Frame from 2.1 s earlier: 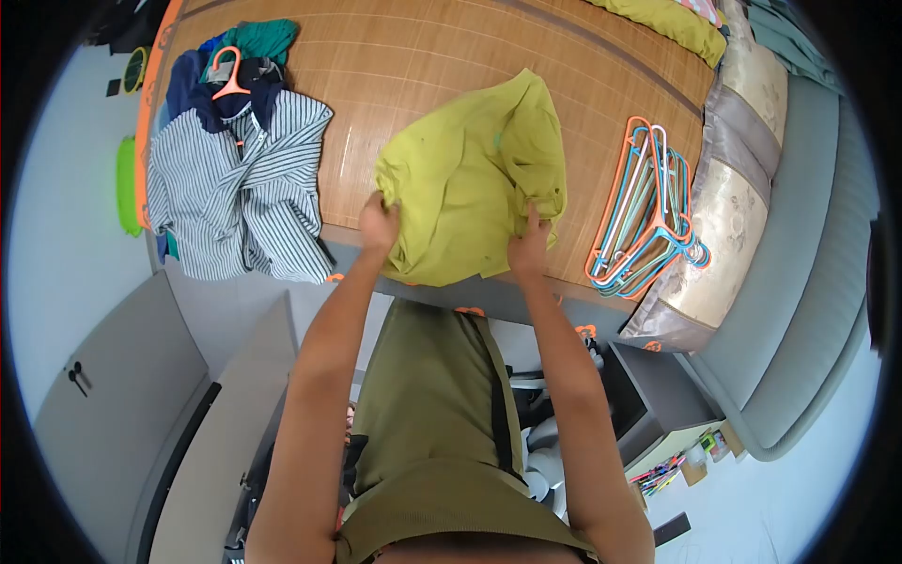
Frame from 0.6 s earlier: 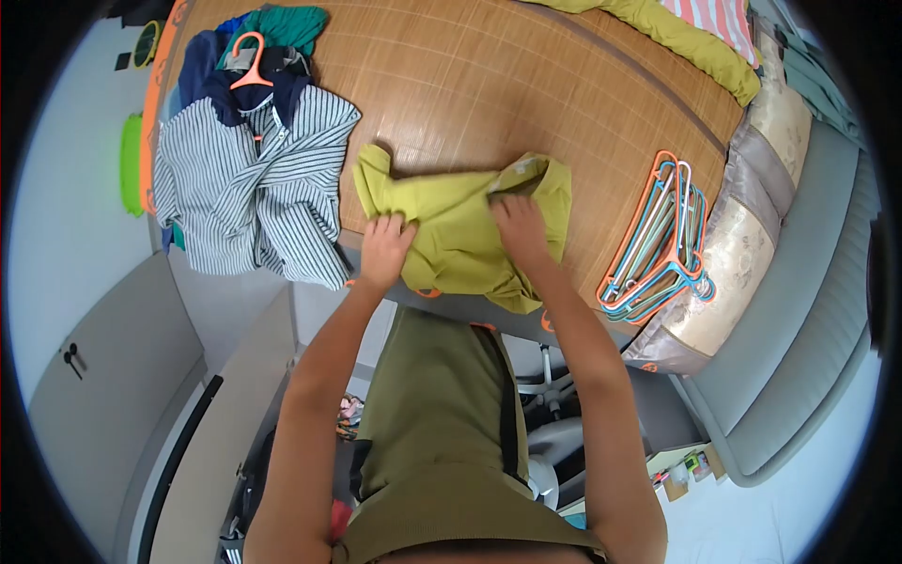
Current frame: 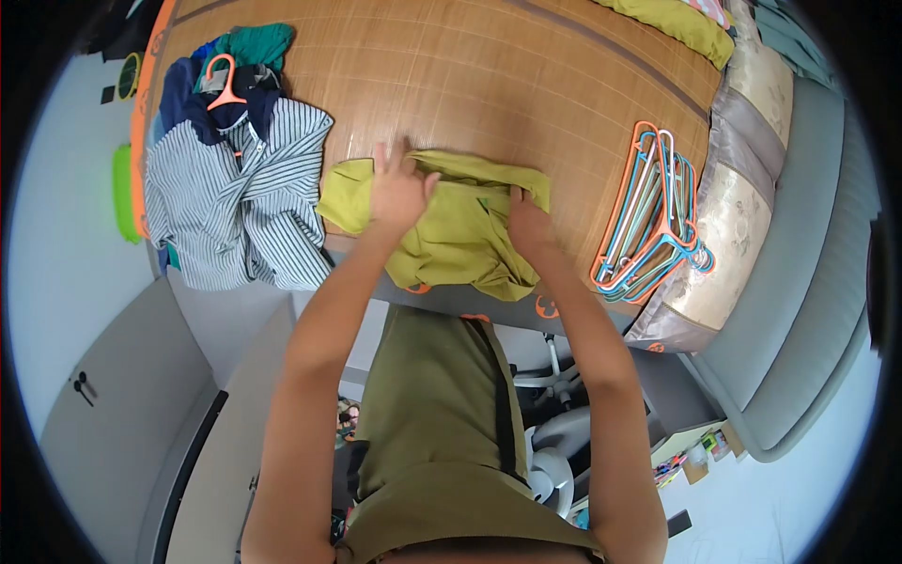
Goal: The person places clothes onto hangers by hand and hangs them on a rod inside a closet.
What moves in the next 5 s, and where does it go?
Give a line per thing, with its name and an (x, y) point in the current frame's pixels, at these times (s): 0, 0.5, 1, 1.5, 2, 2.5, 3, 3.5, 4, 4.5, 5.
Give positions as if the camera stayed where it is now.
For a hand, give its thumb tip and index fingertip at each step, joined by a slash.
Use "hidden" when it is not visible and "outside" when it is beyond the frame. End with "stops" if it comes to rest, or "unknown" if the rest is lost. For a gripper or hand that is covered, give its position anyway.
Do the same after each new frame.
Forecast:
yellow-green T-shirt: (451, 219) (450, 217) (417, 209) (417, 209) (417, 209) (443, 215) (418, 219) (428, 242) (431, 243) (446, 239) (427, 248)
orange plastic hanger: (650, 216) (650, 216) (648, 216) (593, 177) (524, 161) (536, 188) (489, 214) (418, 222) (399, 215) (397, 221) (385, 237)
bunch of colorful plastic hangers: (648, 216) (648, 216) (641, 215) (597, 176) (551, 155) (554, 148) stops
blue plastic hanger: hidden hidden hidden (593, 208) (555, 172) stops
left hand: (430, 183)/(417, 178) (456, 225)/(464, 211) (607, 254)/(628, 236) (587, 241)/(585, 218) (559, 240)/(556, 230) (419, 197)/(410, 189) (444, 241)/(442, 230) (413, 232)/(393, 231) (382, 217)/(373, 234) (375, 233)/(360, 233) (384, 261)/(364, 263)
right hand: (513, 213)/(516, 196) (518, 219)/(517, 205) (662, 253)/(681, 275) (617, 234)/(645, 221) (562, 214)/(572, 201) (569, 204)/(563, 204) (461, 209)/(475, 212) (414, 231)/(424, 224) (475, 218)/(484, 215) (527, 207)/(524, 208) (419, 282)/(420, 277)

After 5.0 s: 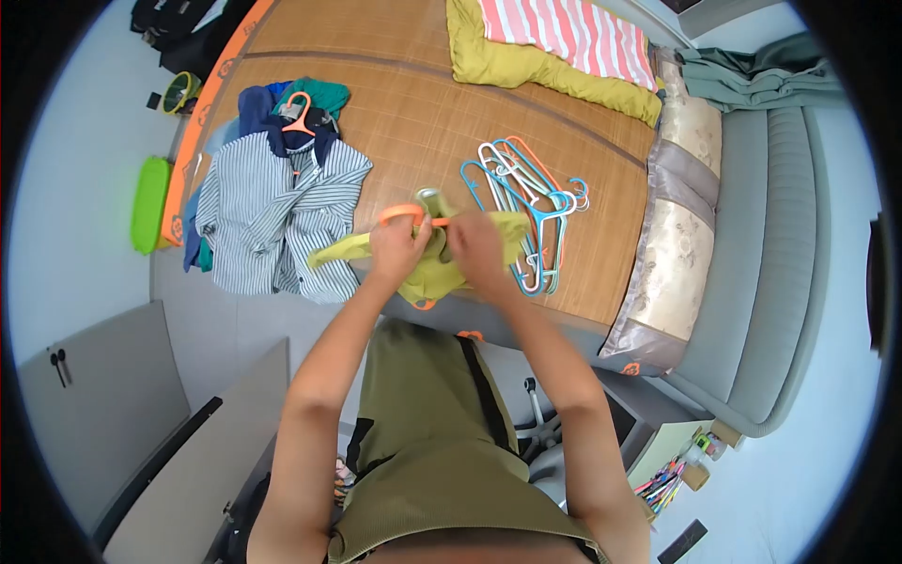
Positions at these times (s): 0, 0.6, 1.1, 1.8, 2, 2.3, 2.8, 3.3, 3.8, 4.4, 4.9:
yellow-green T-shirt: (437, 261) (429, 262) (416, 273) (301, 237) (297, 223) (300, 214) (296, 217) (266, 276) (282, 418) (306, 548) outside
orange plastic hanger: (423, 221) (455, 271) (412, 299) (242, 167) (251, 137) (256, 120) (254, 130) (183, 258) (210, 518) outside outside
striped shirt with navy collar on orange hanger: (282, 211) (282, 211) (282, 211) (282, 211) (282, 211) (282, 211) (231, 226) (207, 260) (212, 445) outside outside
left hand: (430, 219)/(415, 224) (421, 253)/(393, 248) (392, 272)/(365, 264) (209, 218)/(203, 225) (217, 186)/(205, 197) (226, 171)/(203, 169) (267, 149)/(256, 134) (216, 219)/(222, 214) (185, 473)/(186, 459) outside outside
right hand: (451, 234)/(452, 228) (482, 253)/(486, 240) (461, 264)/(459, 246) (300, 173)/(303, 170) (299, 155)/(304, 154) (302, 142)/(306, 128) (295, 151)/(298, 140) (247, 233)/(238, 213) (239, 436)/(219, 435) (284, 561)/(267, 555) outside

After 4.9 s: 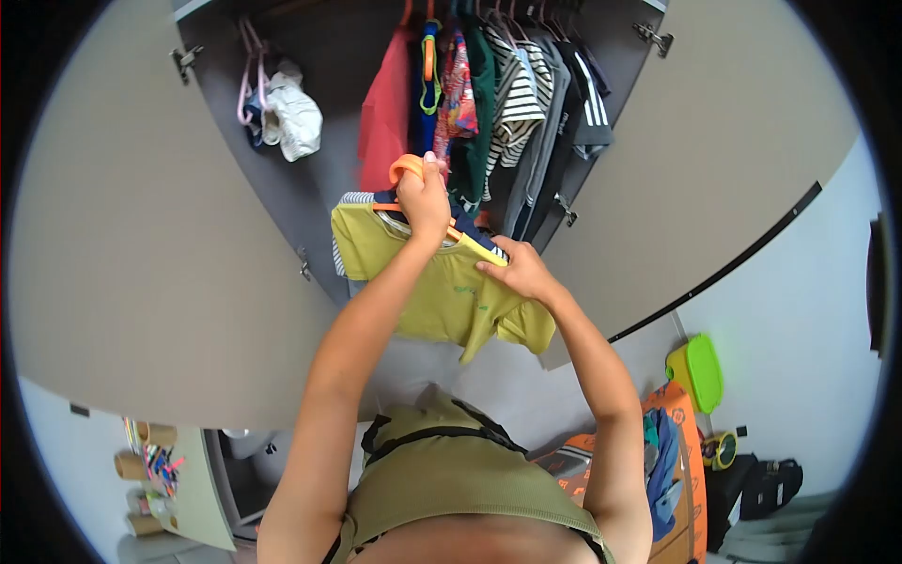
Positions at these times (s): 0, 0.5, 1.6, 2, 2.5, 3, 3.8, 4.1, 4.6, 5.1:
yellow-green T-shirt: (441, 289) (427, 296) (390, 120) (392, 119) (421, 119) (433, 111) (410, 123) (410, 123) (410, 123) hidden
orange plastic hanger: (411, 202) (410, 197) (385, 2) (386, 3) (430, 4) (419, 3) (414, 1) hidden hidden hidden
striped shirt with navy collar on orange hanger: (395, 204) (437, 214) (430, 155) (432, 154) (452, 164) (471, 160) (451, 161) (439, 139) (439, 139) hidden
pile of green, blue and camouflage clothes: (627, 552) (627, 552) (627, 552) (627, 552) (627, 552) (627, 552) (627, 552) (627, 552) (627, 552) (623, 519)
left hand: (429, 153)/(439, 168) (417, 130)/(430, 147) (404, 41)/(401, 41) (396, 40)/(400, 41) (445, 38)/(445, 36) (442, 44)/(444, 42) (460, 61)/(444, 42) (579, 215)/(582, 195) (659, 487)/(669, 484) (645, 496)/(666, 491)
right hand: (482, 265)/(488, 249) (469, 270)/(466, 246) (401, 45)/(416, 37) (399, 42)/(418, 35) (453, 37)/(462, 29) (443, 40)/(448, 33) (487, 77)/(493, 60) (599, 226)/(605, 212) (653, 501)/(660, 498) (632, 525)/(638, 526)

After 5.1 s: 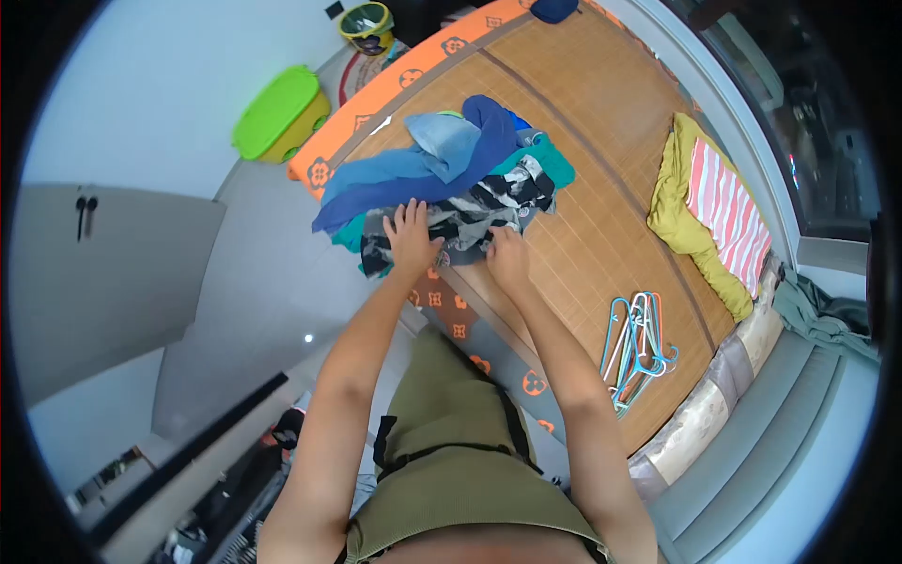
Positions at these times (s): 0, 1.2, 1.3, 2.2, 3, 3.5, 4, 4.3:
light blue jeans: (423, 155) (509, 259) (522, 270) (575, 281) (580, 293) (596, 297) (602, 306) (597, 321)
navy blue pants: (465, 162) (566, 247) (579, 260) stops
pile of green, blue and camouflage clothes: (486, 209) (588, 280) (598, 293) (630, 290) stops
left hand: (439, 240)/(422, 203) (526, 310)/(527, 287) (537, 326)/(540, 299) (555, 312)/(564, 293) (538, 282)/(541, 267) (574, 285)/(577, 271) (581, 295)/(592, 279) (584, 353)/(600, 330)
right hand: (492, 247)/(492, 230) (579, 306)/(577, 298) (586, 320)/(588, 310) (639, 291)/(635, 287) (599, 351)/(602, 346) (633, 334)/(633, 332) (626, 353)/(648, 335) (607, 381)/(614, 369)

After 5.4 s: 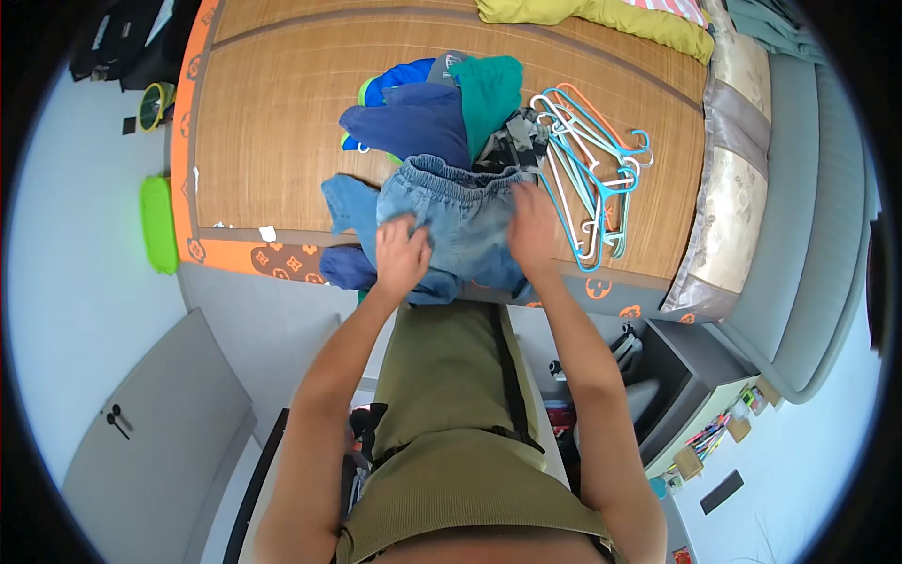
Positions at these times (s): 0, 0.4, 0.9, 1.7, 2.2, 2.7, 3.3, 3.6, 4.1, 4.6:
blue plastic hanger: (591, 186) (591, 186) (591, 186) (587, 193) (561, 197) (495, 189) (455, 178) (437, 185) (429, 196) (466, 191)
light blue jeans: (451, 226) (456, 241) (457, 240) (486, 217) (480, 239) (441, 263) (441, 264) (439, 264) (442, 256) (453, 260)
left hand: (421, 244)/(426, 223) (445, 217)/(452, 204) (437, 208)/(439, 170) (589, 210)/(603, 188) (450, 211)/(453, 195) (448, 241)/(436, 214) (424, 221)/(407, 215) (407, 223)/(389, 217) (393, 234)/(379, 223) (427, 227)/(417, 217)
right hand: (514, 211)/(517, 186) (489, 225)/(479, 206) (475, 220)/(477, 182) (613, 188)/(609, 196) (602, 172)/(591, 174) (479, 171)/(478, 171) (481, 188)/(485, 178) (479, 234)/(472, 215) (526, 213)/(526, 205) (495, 223)/(488, 203)

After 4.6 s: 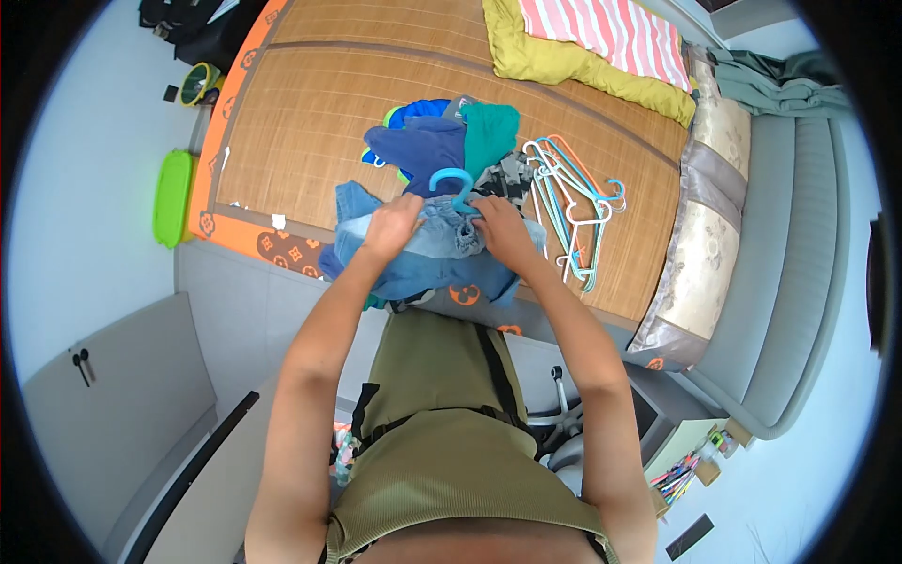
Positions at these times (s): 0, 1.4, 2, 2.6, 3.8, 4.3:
blue plastic hanger: (458, 202) (300, 105) (314, 105) stops
light blue jeans: (440, 247) (266, 171) (288, 161) (291, 171) stops
navy blue pants: (423, 149) (423, 149) (423, 149) (423, 149) (420, 176) (413, 181)
left hand: (423, 221)/(417, 209) (233, 192)/(224, 192) (295, 216)/(261, 219) (304, 224)/(295, 235) (344, 220)/(340, 200) (429, 198)/(412, 195)
right hand: (478, 222)/(474, 205) (289, 120)/(293, 109) (324, 219)/(319, 196) (301, 185)/(303, 171) (409, 183)/(413, 164) (438, 238)/(437, 230)

